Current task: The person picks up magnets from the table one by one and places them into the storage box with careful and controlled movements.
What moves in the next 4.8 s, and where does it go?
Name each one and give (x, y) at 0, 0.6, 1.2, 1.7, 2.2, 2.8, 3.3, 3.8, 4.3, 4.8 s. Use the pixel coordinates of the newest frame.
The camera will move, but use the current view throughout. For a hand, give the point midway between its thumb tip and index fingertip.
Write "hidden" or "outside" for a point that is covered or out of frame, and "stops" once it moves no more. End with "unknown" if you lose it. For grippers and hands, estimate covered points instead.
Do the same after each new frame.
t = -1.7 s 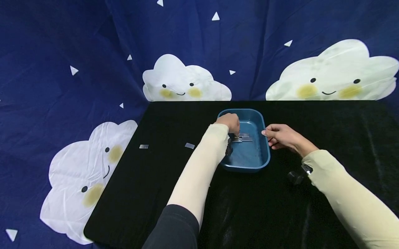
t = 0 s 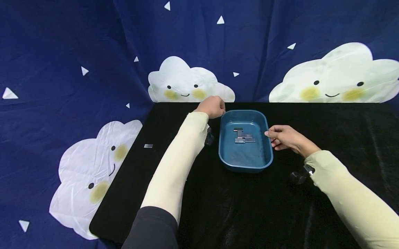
small silver bar magnet: (193, 145) (193, 145) (193, 145) (193, 145) (193, 146) (193, 147) (193, 144) (193, 137) (202, 122) (225, 119)
left hand: (224, 114) (210, 118) (192, 133) (194, 142) (195, 142) (193, 146) (193, 146) (193, 138) (201, 124) (223, 119)

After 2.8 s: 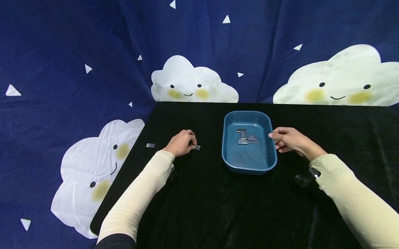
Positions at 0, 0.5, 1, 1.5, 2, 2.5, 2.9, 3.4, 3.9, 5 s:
small silver bar magnet: (196, 147) (196, 145) (196, 137) (206, 122) (230, 120) (244, 126) (253, 137) (257, 141) (257, 143) hidden
left hand: (196, 146) (196, 146) (196, 138) (205, 125) (227, 120) (243, 126) (253, 136) (257, 142) (257, 142) (259, 147)

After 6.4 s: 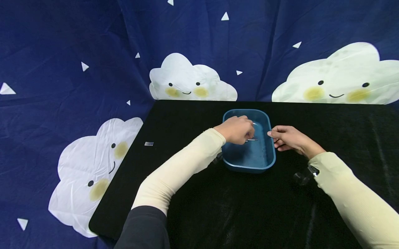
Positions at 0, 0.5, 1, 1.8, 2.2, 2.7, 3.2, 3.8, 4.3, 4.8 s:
left hand: (250, 140) (245, 136) (237, 133) (217, 129) (202, 130) (186, 135) (176, 137) (160, 138) (154, 141) (149, 142)

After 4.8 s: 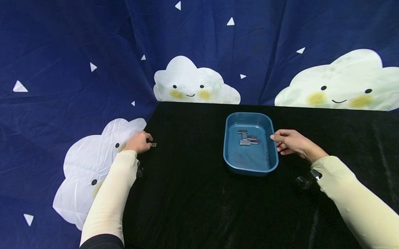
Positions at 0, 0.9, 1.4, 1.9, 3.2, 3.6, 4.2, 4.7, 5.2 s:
small silver bar magnet: (153, 145) (152, 144) (153, 145) (157, 138) (170, 135) (182, 130) (195, 126) (201, 124) (209, 124)
left hand: (152, 143) (151, 147) (151, 148) (155, 142) (169, 137) (180, 132) (193, 127) (199, 126) (206, 125)

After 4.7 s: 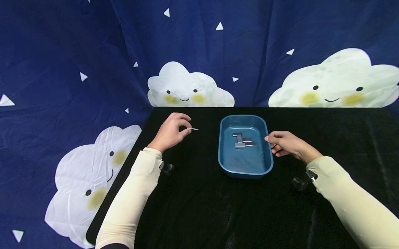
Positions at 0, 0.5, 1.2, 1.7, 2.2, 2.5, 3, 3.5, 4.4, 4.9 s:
small silver bar magnet: (194, 129) (202, 128) (219, 132) (225, 133) (234, 137) (240, 138) hidden hidden (242, 152) (242, 152)
left hand: (192, 130) (199, 129) (217, 131) (223, 132) (233, 136) (240, 137) (246, 142) (247, 147) (250, 147) (249, 141)

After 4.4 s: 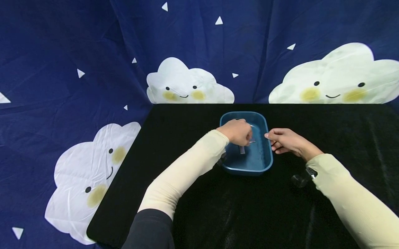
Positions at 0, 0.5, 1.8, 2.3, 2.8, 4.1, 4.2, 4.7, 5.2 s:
blue plastic storage box: (246, 143) (246, 143) (246, 143) (246, 143) (244, 143) (242, 123) (242, 122) stops
small silver bar magnet: (236, 131) (236, 131) (236, 131) (236, 131) (236, 131) (237, 113) stops
small silver bar magnet: (246, 137) (246, 137) (246, 137) (246, 137) (246, 136) (246, 119) (246, 117) stops
small silver bar magnet: (242, 149) (242, 149) (242, 149) (242, 149) (241, 149) (240, 129) (240, 128) (241, 124) (240, 124)
left hand: (250, 144) (248, 138) (211, 138) (212, 140) (211, 141) (214, 137) stops
right hand: (267, 137) (267, 137) (265, 140) (265, 139) (265, 137) (264, 118) (264, 117) (264, 113) (262, 114)

